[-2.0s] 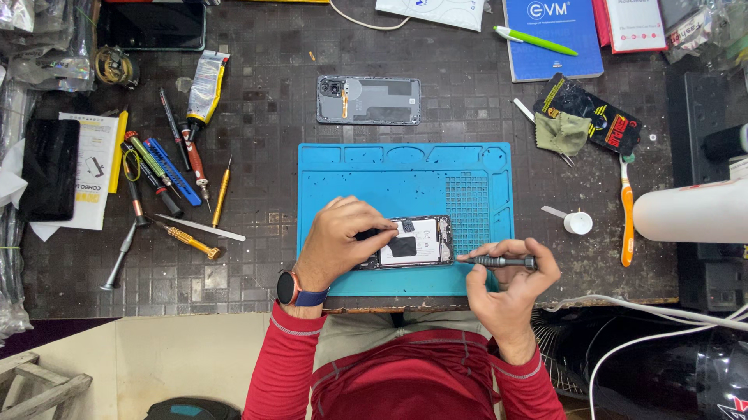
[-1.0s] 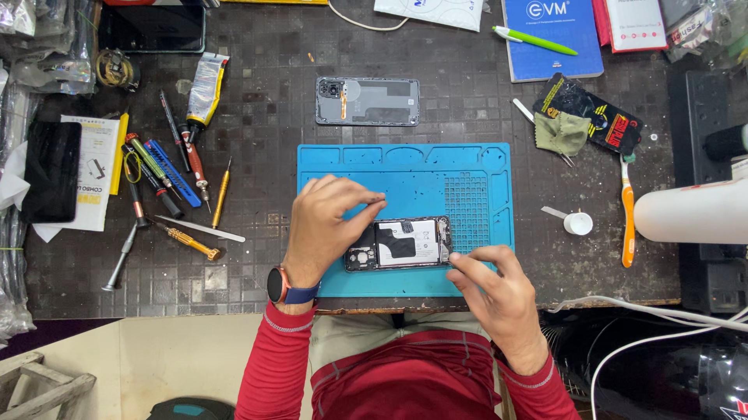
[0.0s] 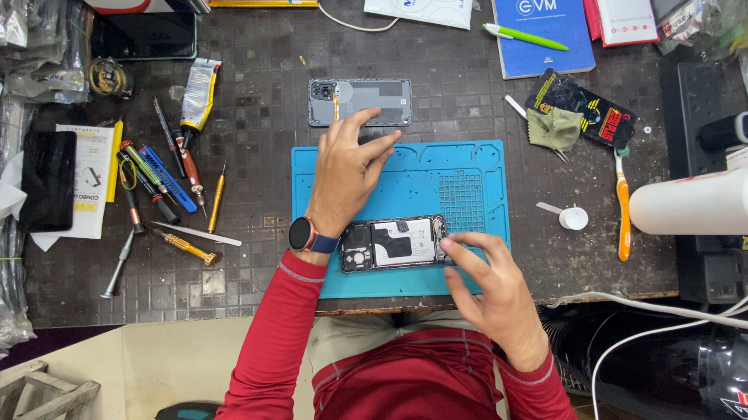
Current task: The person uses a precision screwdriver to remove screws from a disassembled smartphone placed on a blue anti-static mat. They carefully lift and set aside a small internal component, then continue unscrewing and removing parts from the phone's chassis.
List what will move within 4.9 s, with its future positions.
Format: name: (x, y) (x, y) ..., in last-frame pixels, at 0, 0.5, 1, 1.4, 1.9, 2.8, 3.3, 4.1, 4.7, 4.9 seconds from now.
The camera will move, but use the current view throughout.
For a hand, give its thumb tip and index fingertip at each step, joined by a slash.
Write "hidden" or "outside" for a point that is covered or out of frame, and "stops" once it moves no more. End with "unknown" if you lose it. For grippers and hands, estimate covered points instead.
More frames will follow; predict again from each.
grey precision screwdriver: (453, 261) (459, 261) (464, 260) (467, 259) (476, 260) (458, 218) (459, 219) (485, 215) (489, 213) (491, 214)
left hand: (392, 152)/(400, 133) (411, 219)/(412, 212) (404, 215)/(403, 210) (404, 211)/(403, 209) (402, 213)/(402, 208) (409, 228)/(405, 221) (412, 233)/(416, 213) (389, 207)/(386, 207) (368, 156)/(362, 155) (367, 157)/(363, 151)
right hand: (452, 272)/(450, 243) (450, 258)/(467, 247) (455, 259)/(464, 248) (463, 263)/(471, 249) (469, 267)/(488, 251) (460, 208)/(474, 195) (462, 207)/(474, 196) (502, 211)/(508, 200) (508, 210)/(512, 198) (514, 209)/(522, 198)

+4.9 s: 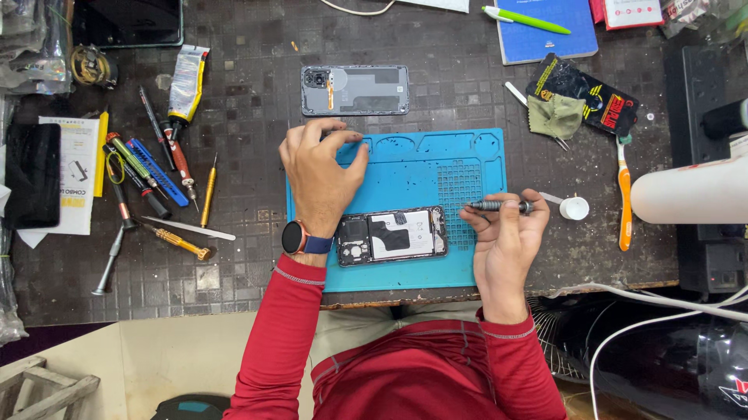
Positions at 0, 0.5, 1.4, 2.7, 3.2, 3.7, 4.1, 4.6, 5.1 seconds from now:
grey precision screwdriver: (491, 205) (481, 219) (453, 211) (449, 212) (447, 214) (457, 215) (473, 202) (487, 199) (493, 206)
small black speaker module: (438, 230) (438, 230) (438, 230) (438, 238) (437, 237) (443, 238) (457, 233) (469, 231) (451, 226)
left hand: (363, 147)/(358, 141) (389, 172)/(384, 168) (414, 237)/(407, 208) (415, 241)/(411, 214) (417, 242)/(414, 213) (416, 242)/(414, 212) (415, 242)/(415, 210) (415, 238)/(412, 212) (414, 234)/(422, 204)
right hand: (514, 201)/(523, 189) (468, 213)/(465, 193) (445, 211)/(444, 205) (439, 220)/(447, 211) (441, 223)/(447, 211) (452, 222)/(447, 216) (467, 210)/(460, 208) (478, 203)/(470, 200) (470, 211)/(471, 204)

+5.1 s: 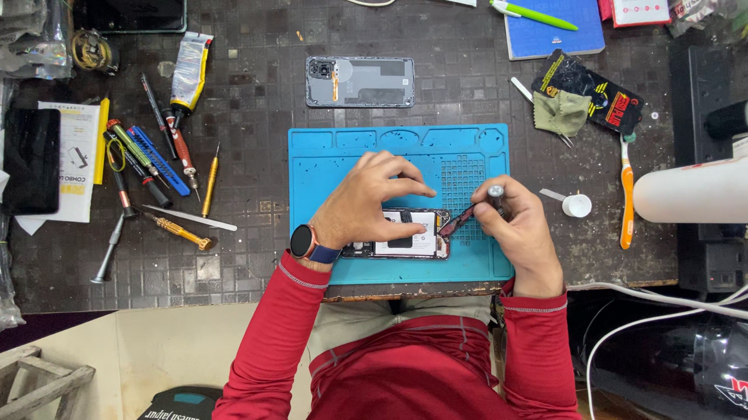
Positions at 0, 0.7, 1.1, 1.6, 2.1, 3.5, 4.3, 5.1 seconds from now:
left hand: (419, 229)/(429, 199) (425, 240)/(425, 234) (427, 239)/(422, 231) (425, 234)/(422, 229) (424, 232)/(418, 230) (425, 226)/(420, 220) (423, 220)/(419, 213) (420, 219)/(416, 212)

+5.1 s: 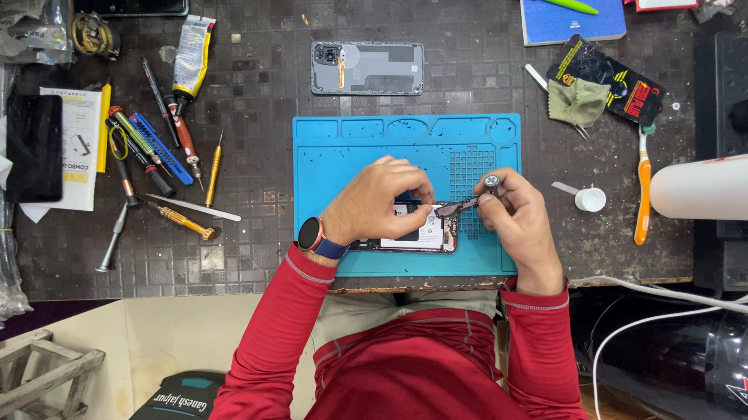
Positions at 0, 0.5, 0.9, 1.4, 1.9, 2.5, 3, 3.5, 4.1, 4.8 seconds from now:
small black speaker module: (457, 207) (459, 195) (459, 175) stops
left hand: (425, 212)/(421, 204) (419, 207)/(428, 190) (427, 203)/(435, 183) (423, 193)/(429, 181) (406, 192)/(414, 183) (406, 192)/(412, 186) (418, 197)/(427, 181) (432, 210)/(436, 201) (431, 203)/(434, 196) (431, 204)/(433, 190)
right hand: (484, 197)/(480, 193) (484, 193)/(485, 185) (487, 186)/(489, 166) (504, 180)/(500, 160) (522, 177)/(500, 160) (513, 189)/(501, 159) (507, 179)/(501, 160) stops

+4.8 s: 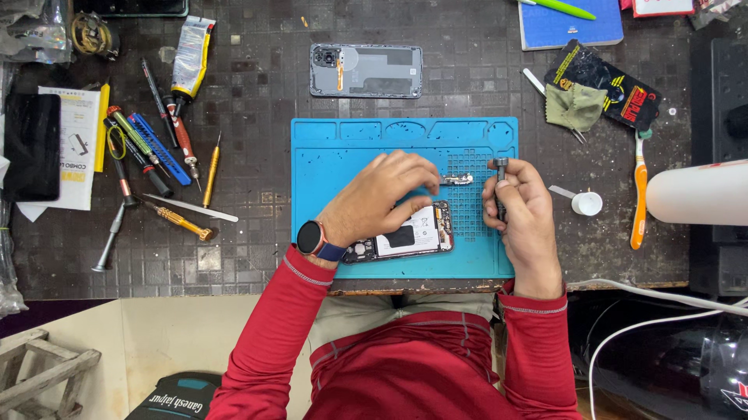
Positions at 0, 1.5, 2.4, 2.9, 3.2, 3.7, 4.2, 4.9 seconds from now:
grey precision screwdriver: (501, 195) (488, 189) (488, 189) (483, 183) (486, 185) (507, 194) (419, 213) (411, 215)
left hand: (428, 206)/(430, 192) (404, 178)/(393, 172) (380, 234)/(378, 225) (357, 216)/(370, 206) (369, 241)/(355, 201) (381, 260)/(362, 199) (387, 259)/(372, 204) (386, 260)/(373, 204)
right hand: (500, 181)/(495, 165) (407, 222)/(403, 212) (411, 207)/(410, 203) (495, 186)/(506, 162) (477, 196)/(490, 175) (510, 200)/(513, 187) (415, 225)/(427, 192) (405, 219)/(425, 202)

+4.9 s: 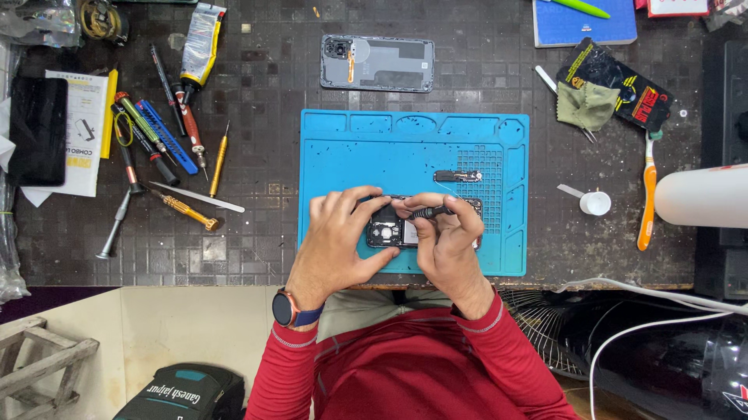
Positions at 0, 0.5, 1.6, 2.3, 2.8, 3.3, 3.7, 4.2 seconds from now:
grey precision screwdriver: (425, 212) hidden hidden hidden (424, 215) (448, 195) (421, 199) (411, 193)
left hand: (396, 256)/(385, 200) (395, 255)/(384, 200) (394, 255)/(383, 201) (395, 258)/(384, 203) (391, 243)/(385, 207) (358, 205)/(361, 190) (353, 208)/(358, 183) (366, 217)/(361, 189)
right hand: (418, 216)/(441, 200) (412, 217)/(425, 207) (409, 229)/(415, 202) (432, 245)/(418, 214) (422, 225)/(436, 193) (430, 206)/(471, 167) (406, 211)/(436, 173) (401, 204)/(423, 171)

